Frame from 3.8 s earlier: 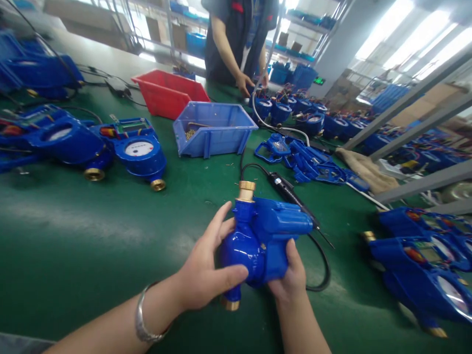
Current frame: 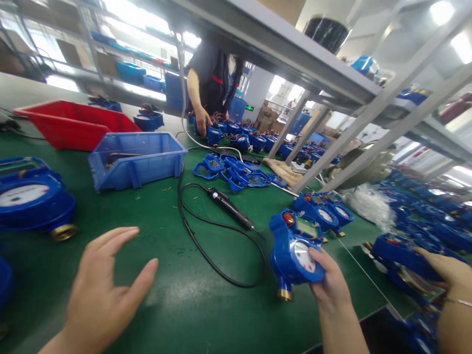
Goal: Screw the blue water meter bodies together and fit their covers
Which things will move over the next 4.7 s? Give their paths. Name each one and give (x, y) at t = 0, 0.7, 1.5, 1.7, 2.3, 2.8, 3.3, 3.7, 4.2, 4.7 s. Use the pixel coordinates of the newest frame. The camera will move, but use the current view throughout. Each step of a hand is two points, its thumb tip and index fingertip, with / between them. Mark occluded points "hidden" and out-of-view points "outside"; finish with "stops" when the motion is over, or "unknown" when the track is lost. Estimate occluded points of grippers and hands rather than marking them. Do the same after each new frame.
blue water meter: (296, 252) (162, 280) (162, 283) (158, 282) (138, 300) stops
blue meter cover with window: (256, 180) (256, 180) (238, 185) (236, 194) (222, 245) (185, 229) (180, 239) (172, 243) (175, 241) (185, 228)
left hand: (151, 256)/(134, 230) (157, 254)/(152, 228) (157, 254)/(152, 227) (142, 247)/(134, 216) (215, 254)/(203, 198) (160, 202)/(167, 220) (179, 236)/(179, 189) (183, 232)/(178, 204) (167, 205)/(171, 193) (148, 205)/(159, 185)
right hand: (305, 245)/(305, 241) (182, 256)/(187, 242) (240, 181)/(242, 178) (242, 184)/(244, 179) (179, 252)/(173, 266) (186, 227)/(155, 238) (186, 231)/(166, 228) (175, 245)/(158, 242) (179, 239)/(166, 241) (193, 224)/(180, 232)

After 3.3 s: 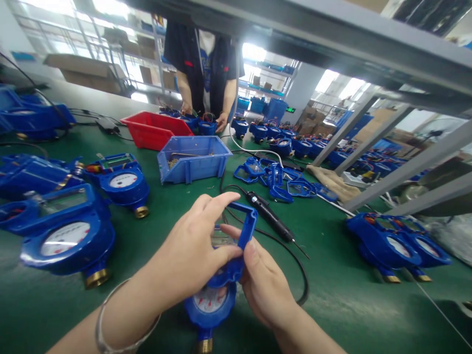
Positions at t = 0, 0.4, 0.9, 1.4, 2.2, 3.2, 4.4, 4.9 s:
blue water meter: (209, 297) (209, 297) (209, 297) (209, 297) (209, 297) (209, 297) (206, 273) (205, 274)
blue meter cover with window: (232, 241) (225, 243) (228, 242) (235, 231) (244, 225) (239, 254) (216, 238) (212, 240)
left hand: (234, 238)/(237, 194) (240, 236)/(234, 208) (228, 208)/(229, 197) (216, 206)/(224, 188) (168, 182)/(177, 200) (242, 232)/(240, 208) (188, 221)/(202, 226) (176, 218)/(204, 226)
right hand: (245, 236)/(221, 228) (235, 247)/(215, 240) (238, 243)/(221, 241) (250, 230)/(232, 234) (263, 222)/(243, 227) (267, 260)/(304, 224) (221, 256)/(209, 218) (220, 258)/(205, 222)

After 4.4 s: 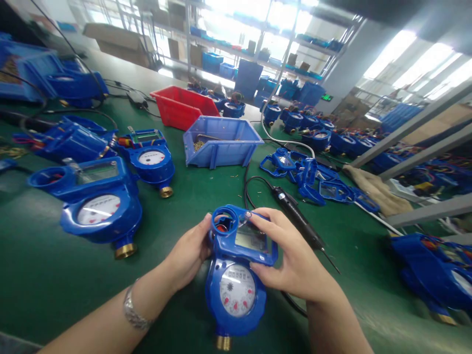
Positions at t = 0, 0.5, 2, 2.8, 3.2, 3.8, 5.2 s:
blue water meter: (236, 277) (234, 277) (236, 279) (242, 260) (240, 261) (237, 264) (219, 226)
blue meter cover with window: (245, 237) (239, 237) (238, 240) (236, 296) (223, 302) (219, 303) (205, 262)
left hand: (217, 213)/(230, 221) (205, 208)/(231, 220) (235, 247)/(230, 224) (214, 252)/(216, 217) (232, 261)/(239, 260) (230, 263)/(232, 251) (212, 225)/(215, 229)
right hand: (254, 261)/(244, 216) (249, 261)/(236, 218) (256, 216)/(242, 227) (269, 292)/(258, 267) (258, 335)/(253, 310) (249, 274)/(245, 267) (237, 215)/(242, 217)

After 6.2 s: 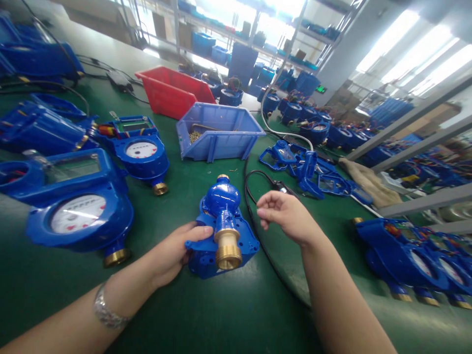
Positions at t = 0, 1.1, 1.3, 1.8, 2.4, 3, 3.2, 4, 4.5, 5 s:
blue water meter: (223, 226) (223, 226) (223, 226) (219, 225) (213, 216) (217, 218) (217, 218) (230, 241) stops
blue meter cover with window: (209, 268) (207, 268) (206, 266) (204, 269) (206, 262) (205, 267) (208, 267) (212, 287) stops
black electric screwdriver: (284, 191) (284, 191) (284, 191) (284, 191) (284, 191) (284, 191) (284, 191) (316, 179) (358, 163) (302, 176)
left hand: (216, 226)/(218, 228) (215, 226)/(218, 225) (216, 224)/(221, 222) (216, 226)/(221, 226) (211, 230)/(203, 217) (215, 237)/(204, 218) (214, 234)/(206, 218) (223, 241)/(225, 237) (224, 241)/(230, 237) (225, 243)/(229, 233)
right hand: (253, 210)/(257, 209) (239, 167)/(242, 169) (233, 167)/(235, 168) (264, 194)/(265, 193) (232, 273)/(232, 281) (218, 265)/(223, 264) (244, 257)/(249, 254) unknown

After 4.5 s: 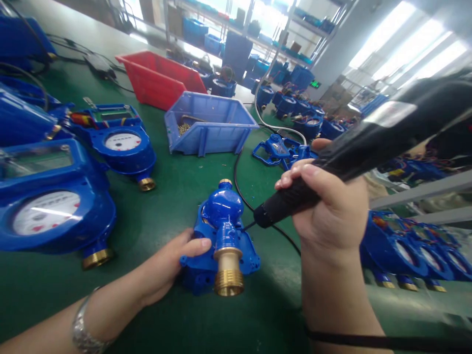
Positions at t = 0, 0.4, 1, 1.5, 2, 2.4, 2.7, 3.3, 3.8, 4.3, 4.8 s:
blue water meter: (223, 236) (220, 234) (226, 237) (226, 248) (227, 249) (227, 248) (227, 250) (213, 260) (211, 262) (225, 261) (225, 253)
blue meter cover with window: (203, 284) (201, 279) (207, 284) (203, 298) (207, 296) (211, 293) (210, 298) (191, 312) (188, 312) (202, 314) (207, 313)
black electric screwdriver: (354, 152) (295, 168) (303, 176) (404, 242) (364, 243) (343, 250) (351, 254) hidden (329, 313) hidden hidden
left hand: (214, 237)/(221, 232) (215, 239)/(220, 229) (215, 241)/(218, 230) (216, 245)/(218, 234) (216, 247)/(217, 231) (219, 252)/(214, 235) (220, 251)/(217, 232) (218, 247)/(223, 238) (216, 249)/(223, 236) (219, 251)/(224, 237) (227, 253)/(229, 235)
right hand: (302, 170)/(319, 146) (258, 182)/(270, 171) (265, 188)/(278, 172) (371, 230)/(390, 194) (309, 240)/(325, 220) (307, 245)/(321, 226) (310, 251)/(325, 226) (309, 344)/(298, 279) (295, 332)/(271, 287) unknown

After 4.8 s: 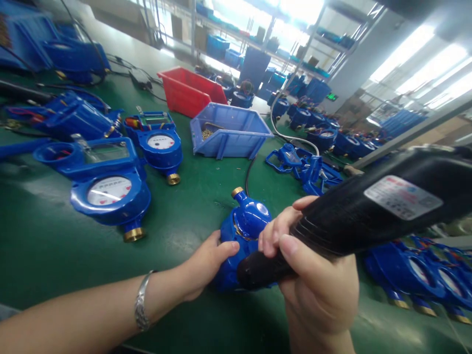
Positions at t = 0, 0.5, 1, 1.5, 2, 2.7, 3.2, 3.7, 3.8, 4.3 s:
blue water meter: (243, 238) (248, 236) (248, 245) (248, 245) (248, 245) (242, 250) (253, 246) (260, 244) (260, 244) (266, 243)
blue meter cover with window: (227, 282) (229, 279) (230, 280) (230, 280) (230, 280) (226, 286) (234, 284) (244, 281) (244, 281) (256, 279)
black electric screwdriver: (347, 218) (347, 224) (365, 228) (366, 229) (356, 232) (351, 233) (380, 256) (373, 210) (328, 227) (348, 255)
left hand: (242, 242)/(242, 230) (242, 244)/(243, 235) (244, 174)/(243, 169) (243, 173)/(240, 170) (243, 234)/(249, 238) (242, 228)/(234, 211) (251, 243)/(246, 236) (251, 248)/(242, 237) (254, 252)/(244, 238) (254, 242)/(246, 230)
right hand: (278, 234)/(297, 209) (280, 236)/(298, 210) (293, 240)/(308, 211) (291, 242)/(299, 211) (287, 245)/(291, 217) (288, 244)/(304, 209) (383, 252)/(382, 204) (351, 194)/(351, 196) (314, 215)/(321, 212) (288, 250)/(286, 224)

